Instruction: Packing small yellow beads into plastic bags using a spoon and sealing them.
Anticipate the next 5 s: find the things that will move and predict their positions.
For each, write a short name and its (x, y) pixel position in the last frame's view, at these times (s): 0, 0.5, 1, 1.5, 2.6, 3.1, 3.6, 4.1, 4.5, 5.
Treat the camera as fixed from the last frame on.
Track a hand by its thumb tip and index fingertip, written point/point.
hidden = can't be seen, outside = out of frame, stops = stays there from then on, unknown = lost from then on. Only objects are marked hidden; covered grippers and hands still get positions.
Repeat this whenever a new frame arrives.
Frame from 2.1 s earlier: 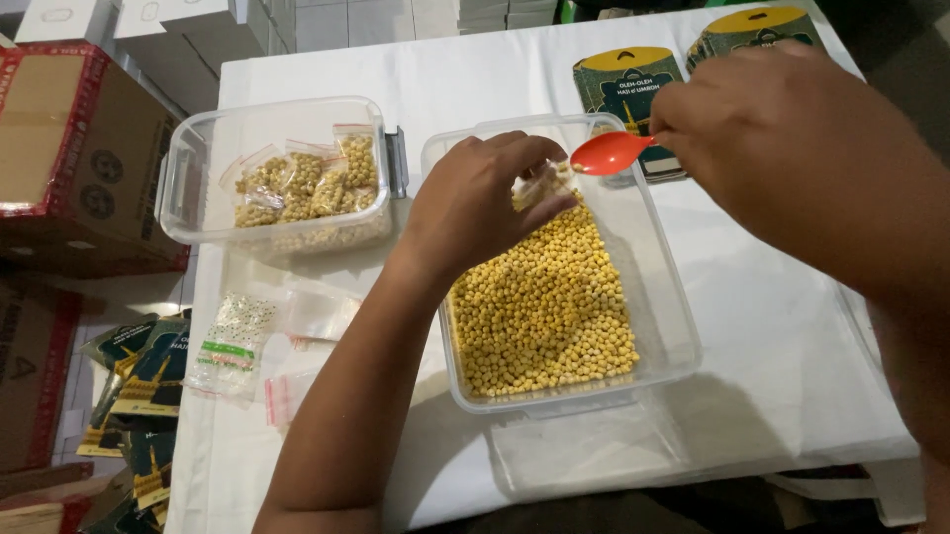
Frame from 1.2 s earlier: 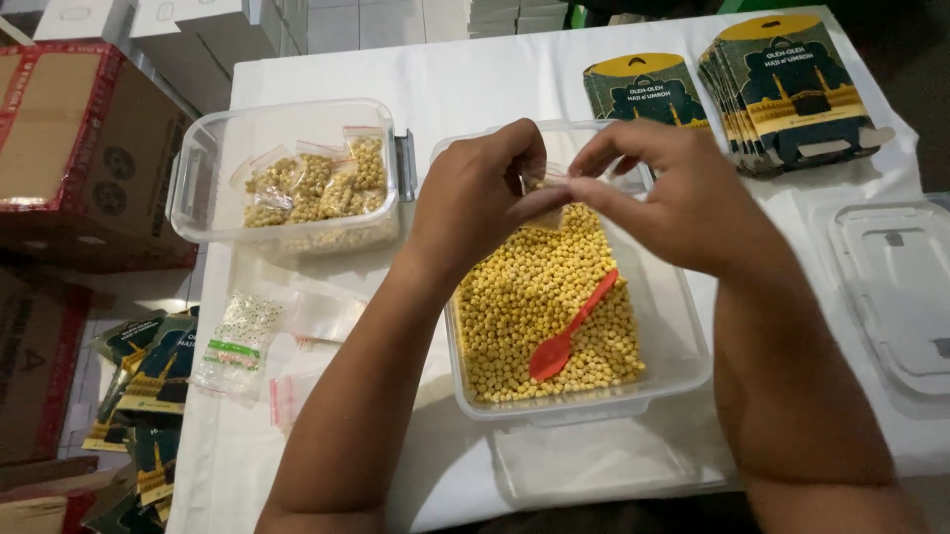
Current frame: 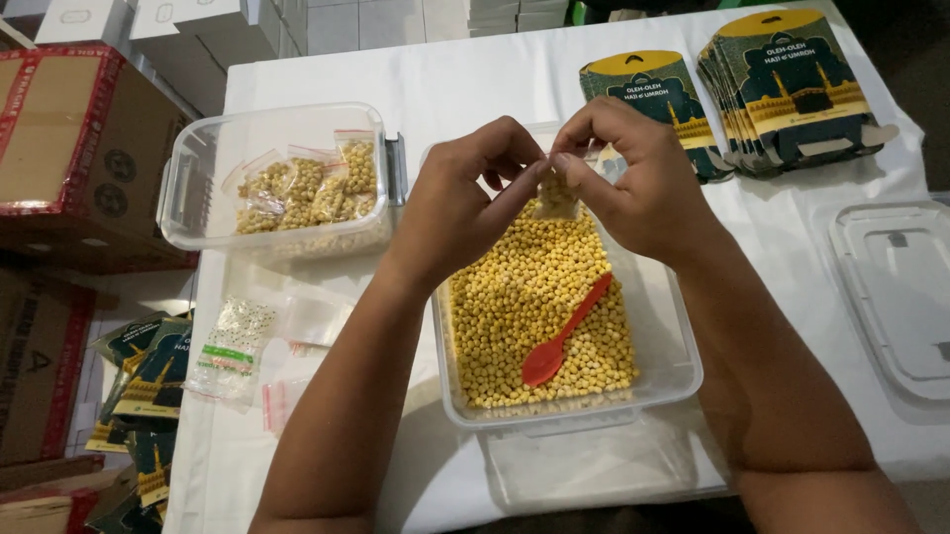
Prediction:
small clear zip bag: (555, 184) (546, 175) (539, 161) (295, 124) hidden hidden hidden hidden hidden hidden
small clear zip bag: hidden hidden hidden hidden (318, 407) (302, 400) (334, 344) (535, 172) (548, 178) (561, 152)
left hand: (548, 166)/(537, 175) (534, 156)/(526, 162) (543, 169)/(522, 117) (289, 85)/(239, 48) (309, 443)/(310, 390) (277, 427)/(280, 421) (311, 345)/(291, 311) (551, 178)/(550, 70) (536, 184)/(542, 82) (573, 152)/(550, 159)
right hand: (560, 157)/(561, 161) (576, 157)/(582, 158) (576, 141)/(578, 148) (526, 190)/(530, 191) (526, 207)/(540, 201) (528, 211)/(541, 200) (522, 212)/(534, 199) (561, 174)/(570, 163) (561, 185)/(558, 187) (562, 152)/(569, 151)

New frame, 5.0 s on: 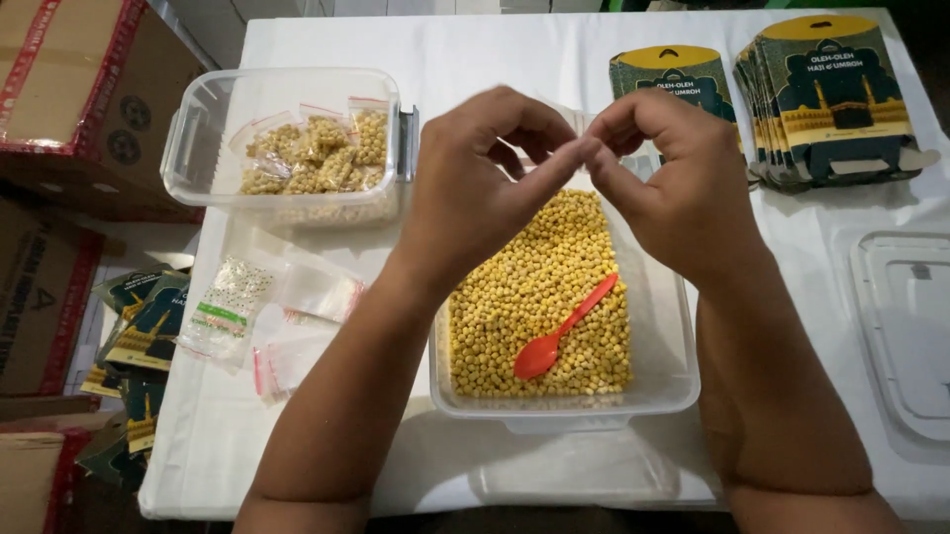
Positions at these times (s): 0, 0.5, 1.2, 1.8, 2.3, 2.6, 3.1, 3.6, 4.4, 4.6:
red plastic spoon: (566, 328) (566, 328) (566, 328) (566, 328) (566, 328) (566, 328) (566, 328) (535, 324) (525, 299) (560, 279)
small clear zip bag: (579, 144) (573, 147) (576, 154) (589, 162) (579, 166) (581, 162) (546, 150) (546, 162) stops
left hand: (591, 145)/(566, 149) (573, 136)/(576, 129) (572, 166)/(547, 167) (589, 172)/(604, 114) (592, 198)/(599, 140) (591, 195)/(596, 133) (571, 181)/(562, 133) (567, 191)/(555, 137) (563, 185)/(552, 135) (567, 196)/(557, 143)
right hand: (580, 144)/(588, 143) (569, 144)/(583, 152) (585, 152)/(601, 157) (596, 150)/(606, 161) (574, 157)/(605, 168) (576, 147)/(612, 167) (595, 209)/(597, 219) (567, 317)/(561, 323) (537, 297)/(543, 309) (579, 276)/(582, 289)

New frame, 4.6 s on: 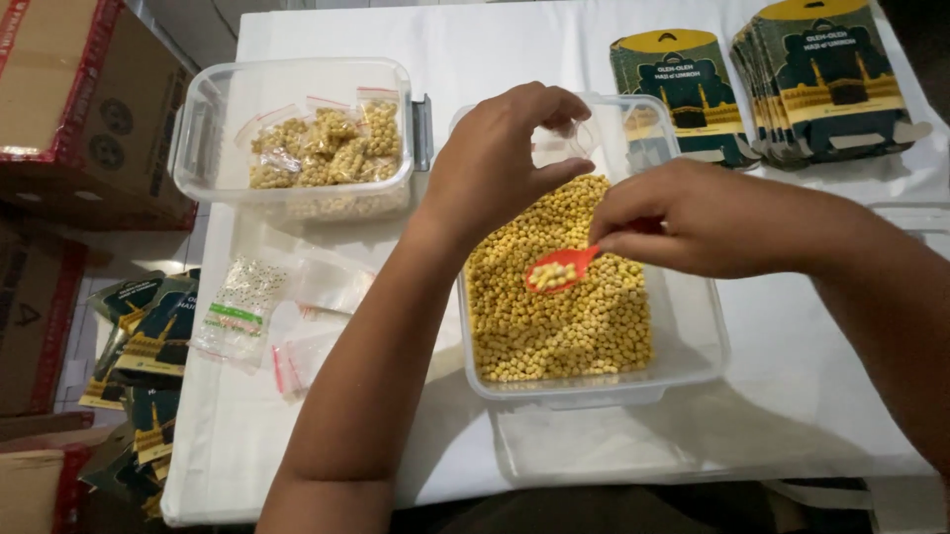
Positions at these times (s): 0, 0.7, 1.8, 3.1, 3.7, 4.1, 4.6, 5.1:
red plastic spoon: (589, 255) (706, 138) (565, 258) (706, 130) (721, 128) (563, 291) (615, 246) (712, 137)
small clear zip bag: (563, 142) (583, 162) (577, 125) (584, 162) (567, 139) (568, 112) (563, 115) (578, 157)
left hand: (591, 173)/(582, 120) (614, 198)/(612, 145) (602, 149)/(584, 96) (614, 200)/(610, 135) (600, 161)/(592, 106) (597, 128)/(585, 86) (600, 130)/(586, 89) (607, 190)/(605, 134)
right hand: (607, 252)/(608, 265) (729, 131)/(736, 133) (613, 252)/(589, 252) (738, 120)/(743, 115) (764, 106)/(743, 128) (592, 282)/(561, 284) (634, 240)/(630, 251) (739, 132)/(738, 127)

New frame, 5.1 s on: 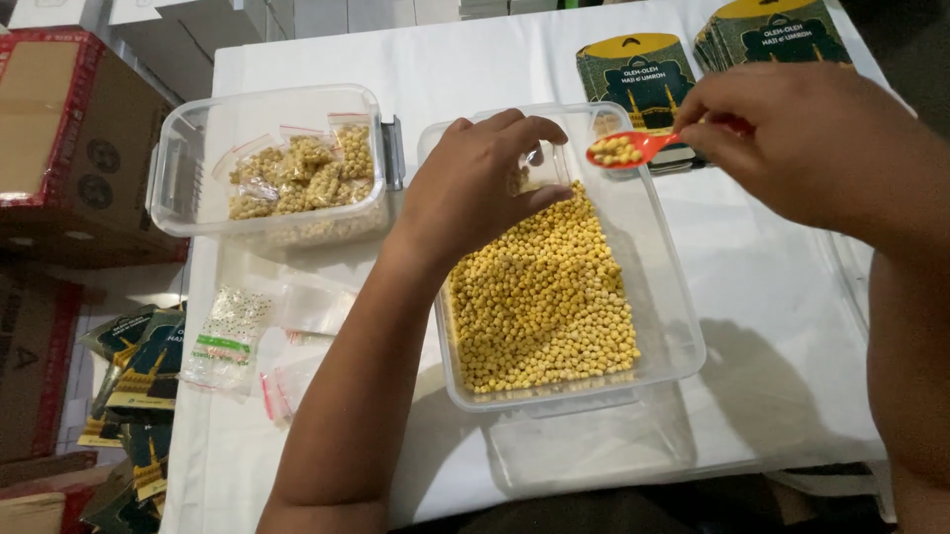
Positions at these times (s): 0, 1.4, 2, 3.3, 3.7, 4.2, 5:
red plastic spoon: (663, 141) (664, 118) (544, 321) (664, 131) (642, 128) (607, 222) (613, 229)
small clear zip bag: (539, 169) (537, 153) (529, 120) (531, 167) (532, 169) (542, 157) (532, 147)
left hand: (570, 198)/(563, 145) (565, 174)/(560, 128) (550, 139)/(538, 84) (570, 193)/(565, 140) (572, 193)/(567, 145) (561, 180)/(559, 137) (564, 163)/(559, 121)
right hand: (691, 134)/(692, 129) (690, 111)/(715, 136) (555, 310)/(566, 323) (692, 127)/(705, 122) (673, 108)/(702, 125) (627, 210)/(640, 233) (633, 224)/(638, 229)

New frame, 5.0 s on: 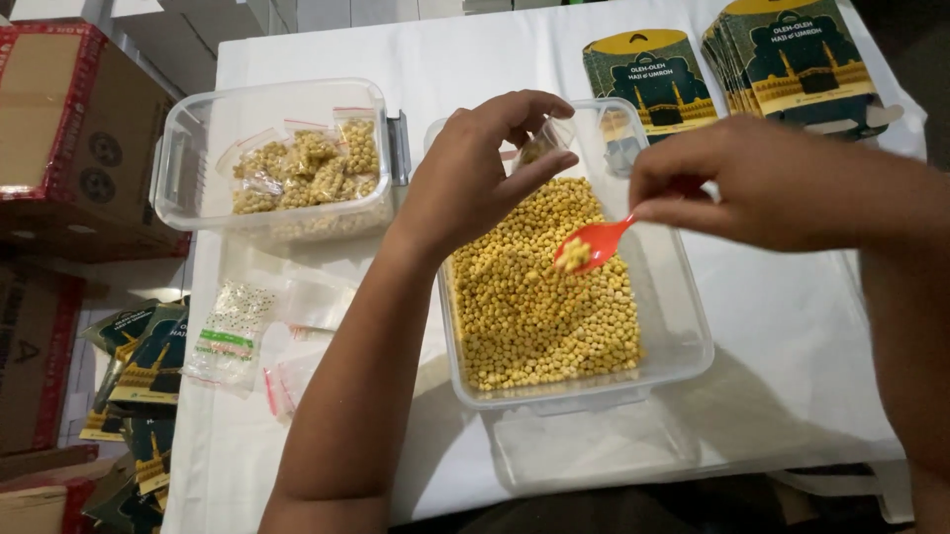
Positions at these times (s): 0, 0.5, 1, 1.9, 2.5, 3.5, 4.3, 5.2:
red plastic spoon: (622, 225) (679, 123) (673, 114) (560, 303) (670, 111) (555, 285) stops
small clear zip bag: (542, 142) (545, 160) (546, 165) (547, 130) (542, 162) (538, 187) (560, 146) (560, 140)
left hand: (574, 159)/(569, 116) (585, 185)/(577, 134) (584, 188)/(576, 134) (569, 149)/(572, 97) (577, 179)/(576, 124) (583, 181)/(537, 165) (549, 123)/(547, 129) (540, 119)/(537, 121)
right hand: (642, 221)/(647, 226) (709, 111)/(730, 112) (698, 97)/(726, 113) (572, 293)/(586, 305) (697, 94)/(720, 103) (576, 168)/(574, 155) (588, 123)/(591, 125) (590, 123)/(599, 127)

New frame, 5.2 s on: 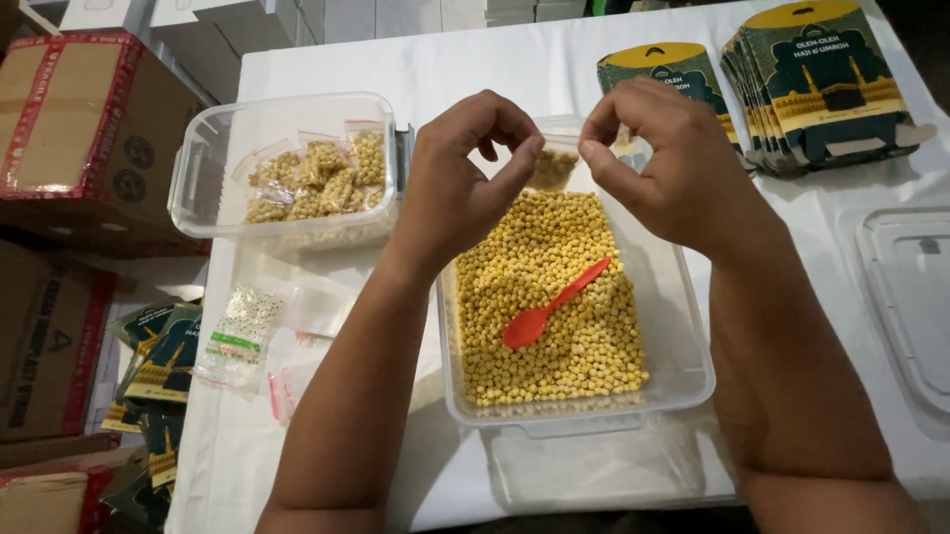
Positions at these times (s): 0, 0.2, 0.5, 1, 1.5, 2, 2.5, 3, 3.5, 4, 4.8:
small clear zip bag: (555, 162) (540, 145) (380, 91) (294, 141) (244, 171) stops
small clear zip bag: hidden hidden hidden hidden hidden (308, 390) (271, 389) (540, 193) (558, 136) (553, 147) (563, 156)
left hand: (533, 142)/(530, 144) (541, 139)/(518, 114) (395, 85)/(338, 27) (264, 157)/(251, 158) (272, 234)/(272, 212) (302, 421)/(301, 410) (280, 370)/(273, 365) (529, 213)/(539, 146) (551, 149)/(544, 133) (560, 151)/(561, 147) (560, 174)/(546, 181)
right hand: (585, 146)/(595, 150) (574, 132)/(580, 141) (532, 173)/(541, 173) (523, 201)/(536, 204) (527, 207)/(538, 204) (529, 208)/(542, 202) (529, 211)/(536, 205) (553, 222)/(567, 210) (569, 149)/(584, 158) (554, 163)/(564, 165) (556, 166)/(564, 164)

